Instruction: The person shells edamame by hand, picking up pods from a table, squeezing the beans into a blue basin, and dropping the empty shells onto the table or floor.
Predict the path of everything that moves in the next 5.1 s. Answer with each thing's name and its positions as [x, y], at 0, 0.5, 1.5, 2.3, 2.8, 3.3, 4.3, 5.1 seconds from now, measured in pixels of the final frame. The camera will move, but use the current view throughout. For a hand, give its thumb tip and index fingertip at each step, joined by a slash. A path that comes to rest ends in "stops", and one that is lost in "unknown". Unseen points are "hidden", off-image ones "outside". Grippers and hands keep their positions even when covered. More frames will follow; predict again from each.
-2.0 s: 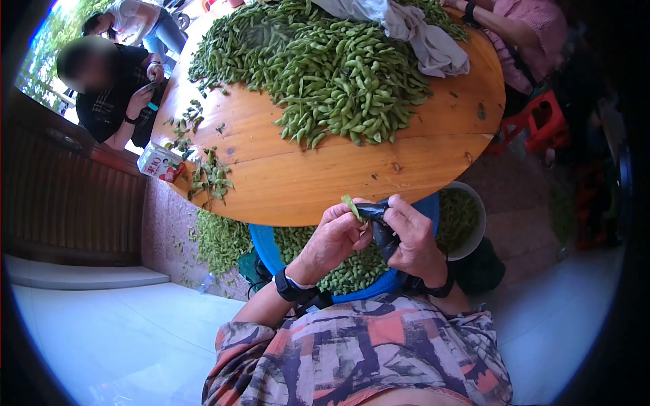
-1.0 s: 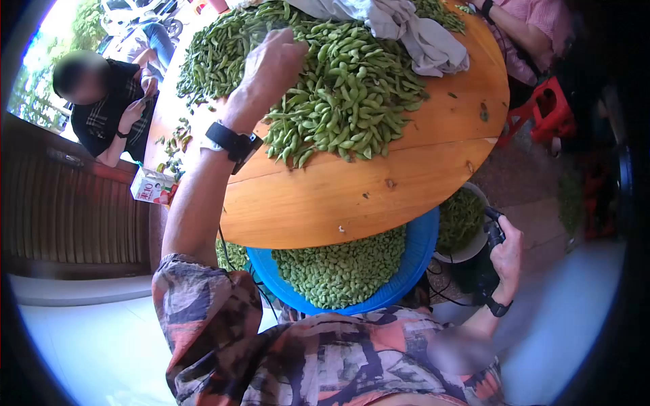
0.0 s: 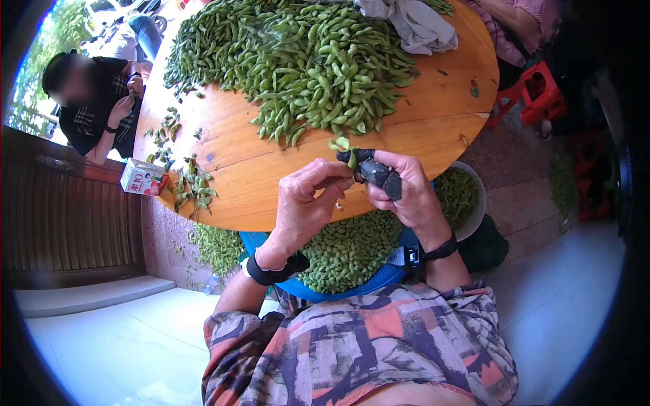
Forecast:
sprig of green edamame pods: [351, 152] [357, 161] [365, 157] [342, 174] [389, 207] [364, 168] [380, 177] [387, 192]
left hand: [342, 181]/[346, 174] [350, 184]/[342, 178] [356, 174]/[362, 183] [344, 192]/[357, 196] [371, 221]/[375, 209] [366, 189]/[371, 190] [370, 198]/[367, 196] [371, 203]/[380, 209]
right hand: [377, 167]/[361, 170] [382, 173]/[365, 175] [379, 189]/[375, 177] [371, 195]/[366, 180] [413, 222]/[404, 210] [424, 208]/[413, 191] [397, 203]/[385, 192] [405, 199]/[391, 199]

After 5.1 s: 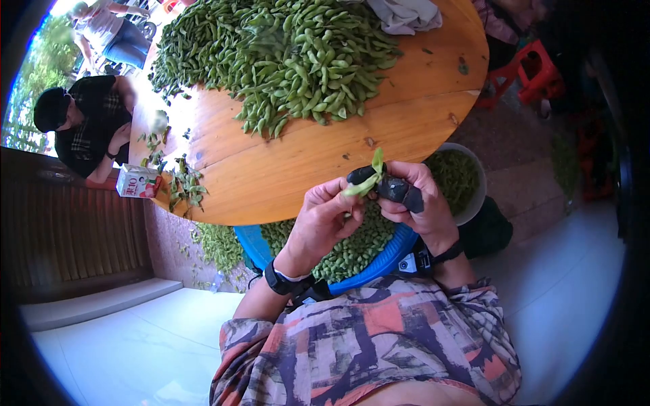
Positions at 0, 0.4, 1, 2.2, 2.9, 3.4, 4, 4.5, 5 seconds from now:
sprig of green edamame pods: [370, 177] [368, 179] [360, 184] [359, 177] [376, 173] [369, 175] [362, 172] [361, 179] [349, 184]
left hand: [353, 189]/[363, 195] [362, 196]/[353, 185] [348, 193]/[350, 202] [350, 193]/[365, 196] [366, 221]/[360, 204] [366, 205]/[361, 199] [354, 200]/[353, 193] [350, 204]/[350, 200] [347, 194]/[360, 203]
right hand: [389, 183]/[373, 184] [378, 197]/[371, 189] [381, 203]/[374, 196] [378, 199]/[368, 184] [393, 186]/[382, 172] [392, 191]/[380, 170] [382, 198]/[369, 197] [389, 189]/[372, 197] [379, 215]/[370, 203]

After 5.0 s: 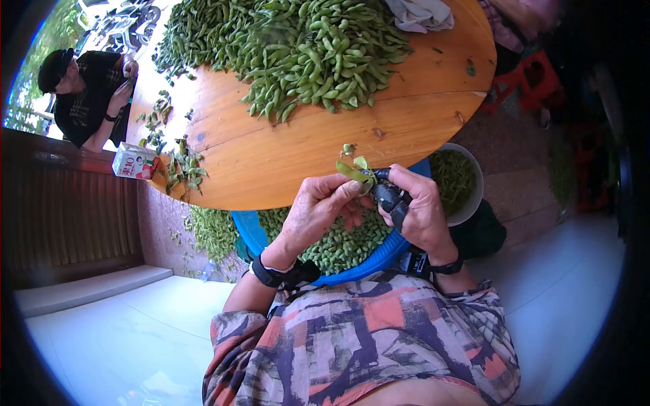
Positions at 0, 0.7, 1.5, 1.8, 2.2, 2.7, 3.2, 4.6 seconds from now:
sprig of green edamame pods: [359, 173] [446, 163] hidden hidden hidden hidden hidden hidden
green edamame pod: hidden hidden hidden hidden hidden [338, 114] [331, 128] [334, 150]
left hand: [357, 182]/[368, 192] [361, 231]/[378, 223] [249, 63]/[262, 53] [235, 7]/outside [234, 1]/outside [331, 126]/[324, 121] [318, 141]/[317, 134] [341, 170]/[343, 158]
right hand: [386, 205]/[379, 192] [475, 187]/[454, 185] [486, 194]/[482, 185] [489, 199]/[486, 191] [483, 194]/[481, 184] [368, 147]/[351, 135] [347, 139]/[326, 134] [354, 175]/[350, 154]

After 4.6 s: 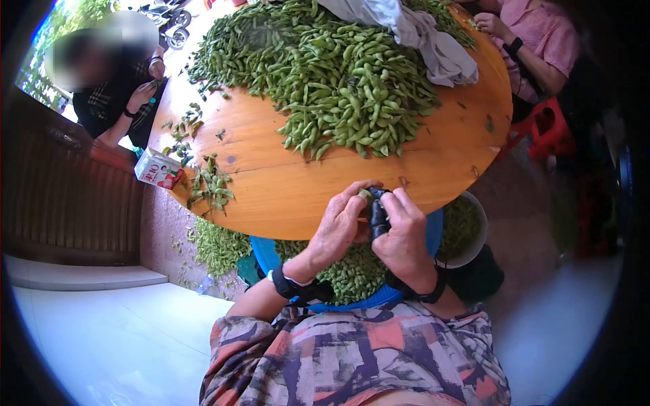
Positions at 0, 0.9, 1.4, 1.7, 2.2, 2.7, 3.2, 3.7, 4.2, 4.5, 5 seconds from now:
green edamame pod: [365, 194] [482, 205] hidden hidden hidden hidden hidden hidden hidden hidden hidden
green edamame pod: hidden hidden hidden [333, 130] [373, 173] [381, 198] [376, 198] [362, 190] [367, 193] [385, 198] [377, 208]
left hand: [368, 213]/[370, 202] [358, 217]/[367, 212] [278, 50]/[287, 41] [327, 141]/[336, 136] [360, 181]/[360, 184] [366, 197]/[377, 208] [373, 201]/[372, 197] [376, 207]/[373, 203] [371, 222]/[373, 200] [377, 197]/[385, 204] [374, 209]/[385, 214]
right hand: [380, 218]/[379, 201] [492, 211]/[484, 212] [498, 230]/[493, 208] [433, 187]/[419, 162] [389, 192]/[374, 180] [403, 200]/[388, 199] [398, 217]/[392, 204] [369, 227]/[373, 199] [385, 229]/[383, 205] [401, 207]/[395, 207] [395, 228]/[395, 211]

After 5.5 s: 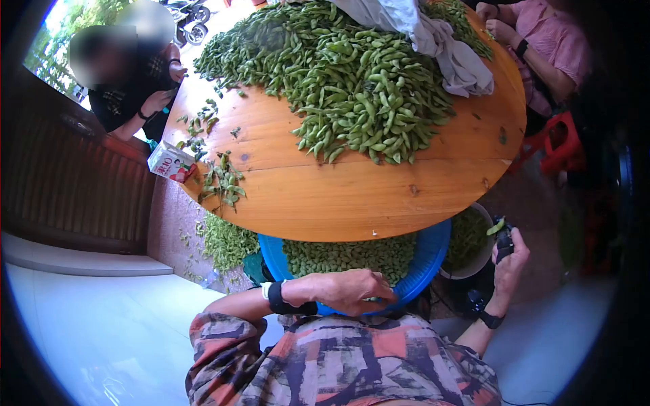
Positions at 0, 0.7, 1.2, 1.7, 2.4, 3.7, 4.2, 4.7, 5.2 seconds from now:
green edamame pod: hidden hidden hidden [371, 166] [386, 195] [381, 218] [378, 225] [373, 203] [379, 217]
left hand: [382, 309]/[398, 299] [274, 74]/[279, 59] [277, 77]/[279, 74] [353, 154]/[358, 158] [376, 204]/[376, 201] [386, 224]/[383, 212] [372, 234]/[380, 218] [382, 218]/[388, 202] [381, 222]/[390, 215]
right hand: [506, 236]/[501, 233] [489, 246]/[486, 234] [483, 235]/[478, 225] [424, 201]/[411, 180] [404, 204]/[386, 198] [400, 238]/[391, 223] [400, 246]/[393, 228] [375, 230]/[385, 214] [390, 238]/[394, 225]

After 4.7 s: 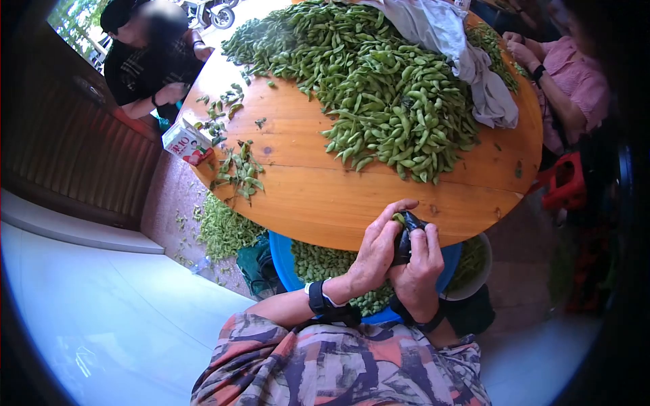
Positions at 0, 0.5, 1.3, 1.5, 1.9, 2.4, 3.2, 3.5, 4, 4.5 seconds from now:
green edamame pod: [398, 218] [403, 232] [406, 229] [477, 239] hidden hidden hidden hidden hidden hidden
green edamame pod: hidden hidden hidden hidden hidden hidden [400, 214] [401, 223] [402, 228] [403, 232]
left hand: [405, 234]/[413, 219] [402, 237]/[412, 232] [397, 236]/[414, 229] [404, 289]/[415, 286] [297, 97]/[307, 89] [300, 97]/[307, 90] [389, 221]/[385, 215] [389, 227]/[382, 219] [392, 234]/[389, 225] [396, 238]/[394, 236]
right hand: [396, 244]/[409, 230] [411, 254]/[416, 243] [410, 251]/[421, 229] [493, 252]/[483, 232] [486, 281]/[487, 266] [496, 246]/[490, 230] [412, 227]/[396, 219] [411, 234]/[399, 228] [413, 245]/[407, 228] [416, 248]/[411, 224]

